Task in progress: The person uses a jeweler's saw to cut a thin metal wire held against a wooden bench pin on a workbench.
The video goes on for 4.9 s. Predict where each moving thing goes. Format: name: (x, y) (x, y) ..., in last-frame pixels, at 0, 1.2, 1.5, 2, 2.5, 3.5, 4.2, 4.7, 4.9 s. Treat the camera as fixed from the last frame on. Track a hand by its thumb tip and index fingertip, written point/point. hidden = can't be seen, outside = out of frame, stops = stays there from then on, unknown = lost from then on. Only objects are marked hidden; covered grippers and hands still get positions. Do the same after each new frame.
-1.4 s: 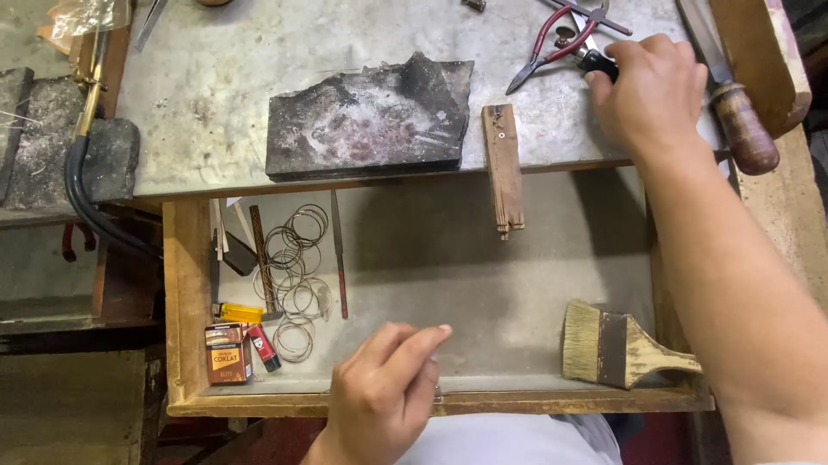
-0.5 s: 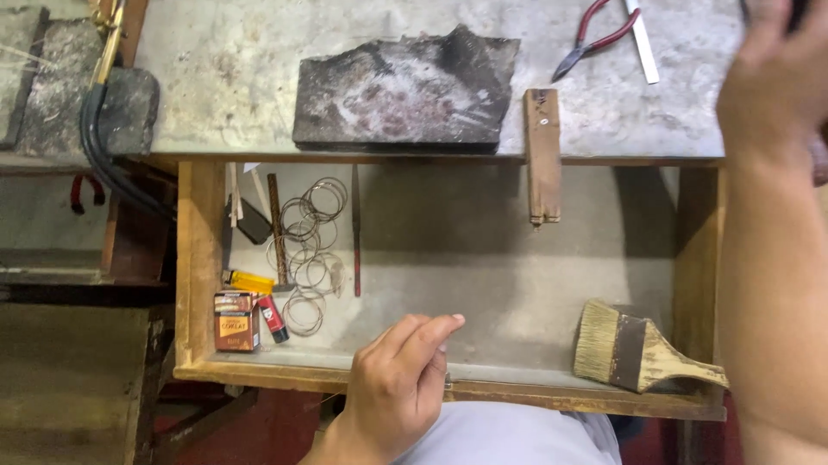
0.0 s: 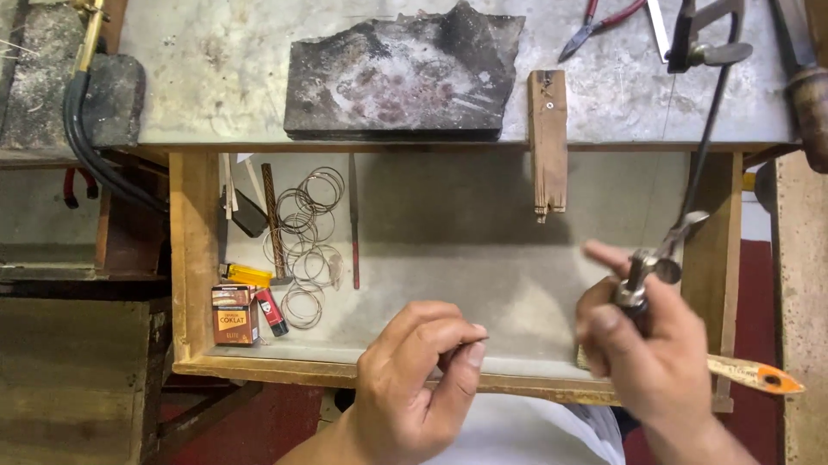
jeweler's saw with black handle: (692, 174) (630, 222) (674, 246) (728, 217) (746, 210) (768, 315) (764, 270) (600, 281) (602, 275)
long thin metal wire: hidden hidden hidden hidden hidden hidden hidden (398, 246) (405, 225)
left hand: (472, 346)/(475, 335) (500, 327)/(506, 320) (524, 344)/(526, 334) (544, 362)/(544, 356) (554, 365)/(555, 362) (565, 367)/(561, 356) (561, 346)/(548, 340) (516, 218)/(528, 205) (506, 214)/(530, 197)
right hand: (603, 311)/(591, 256) (573, 325)/(564, 282) (575, 332)/(575, 304) (568, 353)/(590, 338) (574, 355)/(613, 331) (574, 360)/(627, 333) (635, 363)/(643, 289) (571, 357)/(589, 312) (567, 352)/(584, 310)

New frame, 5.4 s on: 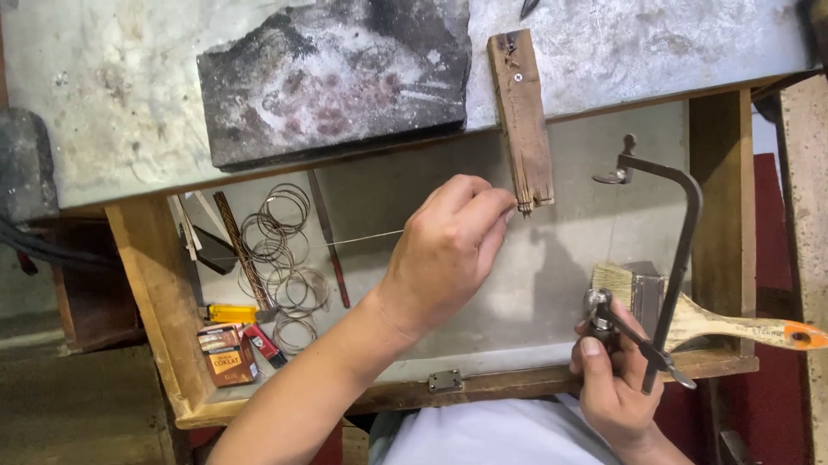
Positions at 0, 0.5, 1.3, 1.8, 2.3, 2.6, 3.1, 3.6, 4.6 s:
jeweler's saw with black handle: (647, 271) (658, 275) (582, 260) (608, 264) (635, 267) (641, 264) (598, 267) (570, 266) (563, 263)
long thin metal wire: (356, 239) (350, 239) (366, 219) (368, 220) (376, 227) (377, 230) (361, 226) (369, 216) (366, 222)
left hand: (502, 212)/(507, 204) (502, 211)/(506, 210) (501, 198)/(508, 202) (513, 203)/(513, 199) (521, 228)/(525, 234) (523, 232)/(526, 244) (504, 204)/(503, 207) stops
right hand: (593, 345)/(616, 304) (594, 353)/(621, 310) (554, 347)/(565, 302) (561, 347)/(577, 306) (568, 356)/(589, 315) (569, 356)/(590, 314) (568, 352)/(576, 310) (553, 346)/(559, 305) (543, 338)/(547, 299)

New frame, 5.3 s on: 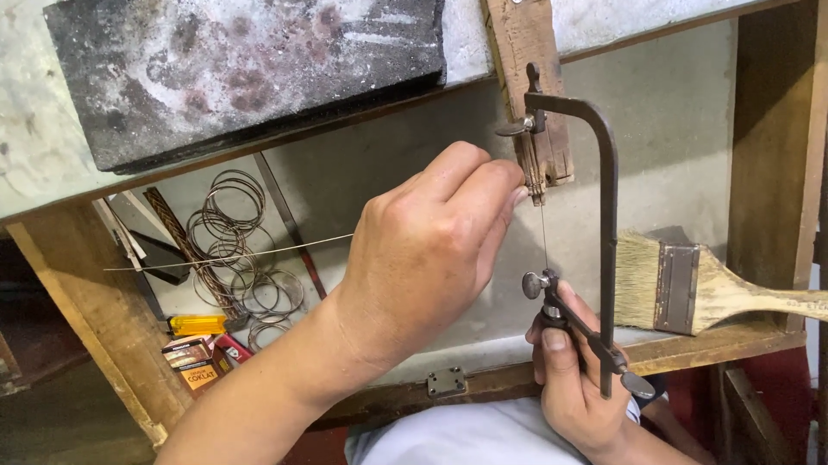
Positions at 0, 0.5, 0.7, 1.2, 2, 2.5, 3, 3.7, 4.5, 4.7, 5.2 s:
jeweler's saw with black handle: (586, 239) (583, 240) (577, 239) (582, 232) (587, 252) (589, 241) (589, 250) (587, 228) (595, 202) (606, 206) (700, 238)
long thin metal wire: (317, 242) (315, 248) (314, 250) (310, 252) (305, 254) (300, 255) (302, 258) (294, 257) (301, 246) (303, 247) (292, 228)
left hand: (506, 186)/(503, 190) (503, 189)/(504, 189) (504, 188)/(505, 191) (509, 192)/(506, 189) (509, 195)/(491, 201) (506, 189)/(482, 213) (509, 192)/(490, 198) (505, 193)/(538, 175) (521, 191)/(530, 176) (507, 185)/(520, 172) (492, 197)/(491, 187)
right hand: (558, 338)/(563, 288) (558, 337)/(563, 289) (556, 338)/(563, 289) (560, 345)/(574, 294) (566, 361)/(576, 309) (566, 353)/(572, 296) (567, 361)/(574, 304) (565, 346)/(573, 287) (570, 330)/(579, 267) (577, 333)/(588, 270) (622, 344)/(647, 295)

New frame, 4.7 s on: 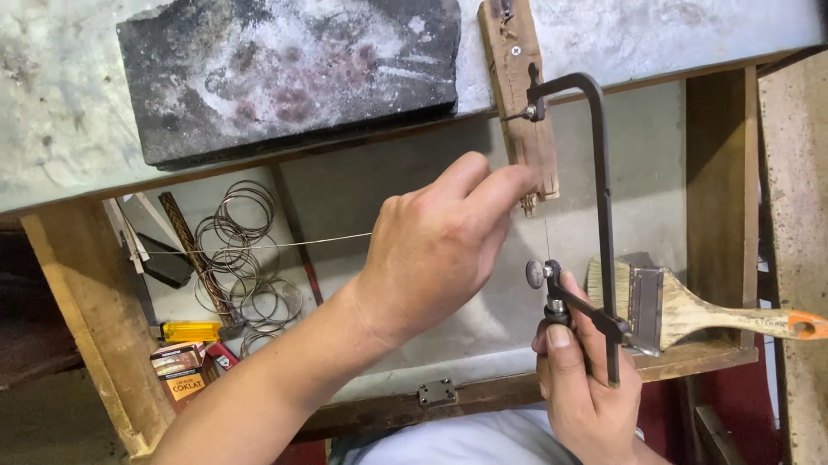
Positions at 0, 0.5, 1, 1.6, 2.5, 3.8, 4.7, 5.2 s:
jeweler's saw with black handle: (585, 223) (662, 255) (675, 262) (690, 255) (682, 253) (685, 253) (754, 297) (717, 261)
long thin metal wire: (329, 240) (323, 221) (345, 240) hidden hidden (360, 299) (441, 337) (356, 267)
left hand: (507, 195)/(518, 185) (495, 204)/(494, 196) (508, 179)/(508, 223) (486, 214)/(488, 222) (532, 193)/(505, 187) (571, 292)/(570, 184) (541, 331)/(562, 260) (524, 241)/(520, 185)
right hand: (562, 335)/(571, 280) (600, 349)/(621, 305) (602, 343)/(625, 301) (604, 341)/(630, 299) (601, 338)/(628, 296) (600, 338)/(630, 294) (579, 327)/(573, 333) (621, 317)/(588, 266)

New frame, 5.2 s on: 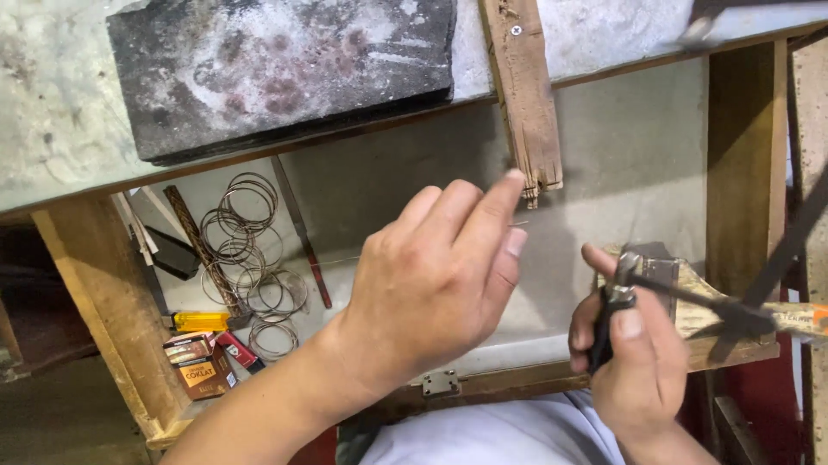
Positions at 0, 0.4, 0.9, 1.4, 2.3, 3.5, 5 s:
jeweler's saw with black handle: (731, 252) (674, 258) (682, 268) (676, 266) (683, 265) (680, 261) (662, 258)
long thin metal wire: (343, 261) (329, 242) (315, 224) (319, 215) (328, 216) (328, 224) (316, 232)
left hand: (517, 232)/(515, 173) (484, 209)/(494, 193) (486, 191)/(492, 197) (492, 189)/(492, 195) (491, 188)/(496, 190) (491, 188)/(496, 190) (485, 189)/(492, 202)
right hand: (624, 311)/(593, 257) (598, 347)/(612, 297) (592, 349)/(616, 306) (590, 348)/(616, 304) (592, 348)/(617, 307) (590, 347)/(616, 304) (586, 341)/(608, 298)

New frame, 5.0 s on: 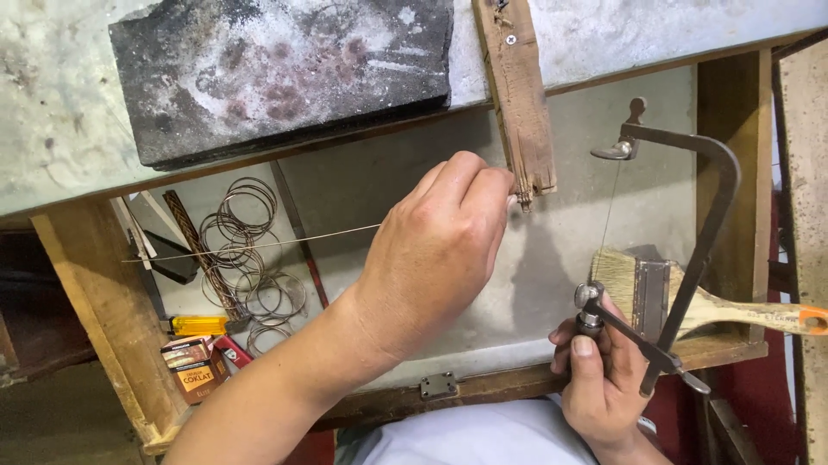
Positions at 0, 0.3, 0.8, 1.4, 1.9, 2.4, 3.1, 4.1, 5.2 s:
jeweler's saw with black handle: (657, 261) (655, 260) (654, 258) (652, 260) (650, 260) (648, 259) (641, 253) (628, 250) (673, 249)
long thin metal wire: (321, 236) (320, 238) (316, 234) (307, 234) (304, 237) (306, 240) (300, 238) (322, 221) (316, 210)
left hand: (486, 194)/(493, 207) (484, 194)/(492, 207) (492, 200)/(494, 202) (494, 200)/(490, 209) (491, 200)/(489, 209) (490, 206)/(490, 209) (492, 205)/(486, 215) (499, 191)/(498, 194) (491, 186)/(498, 186)

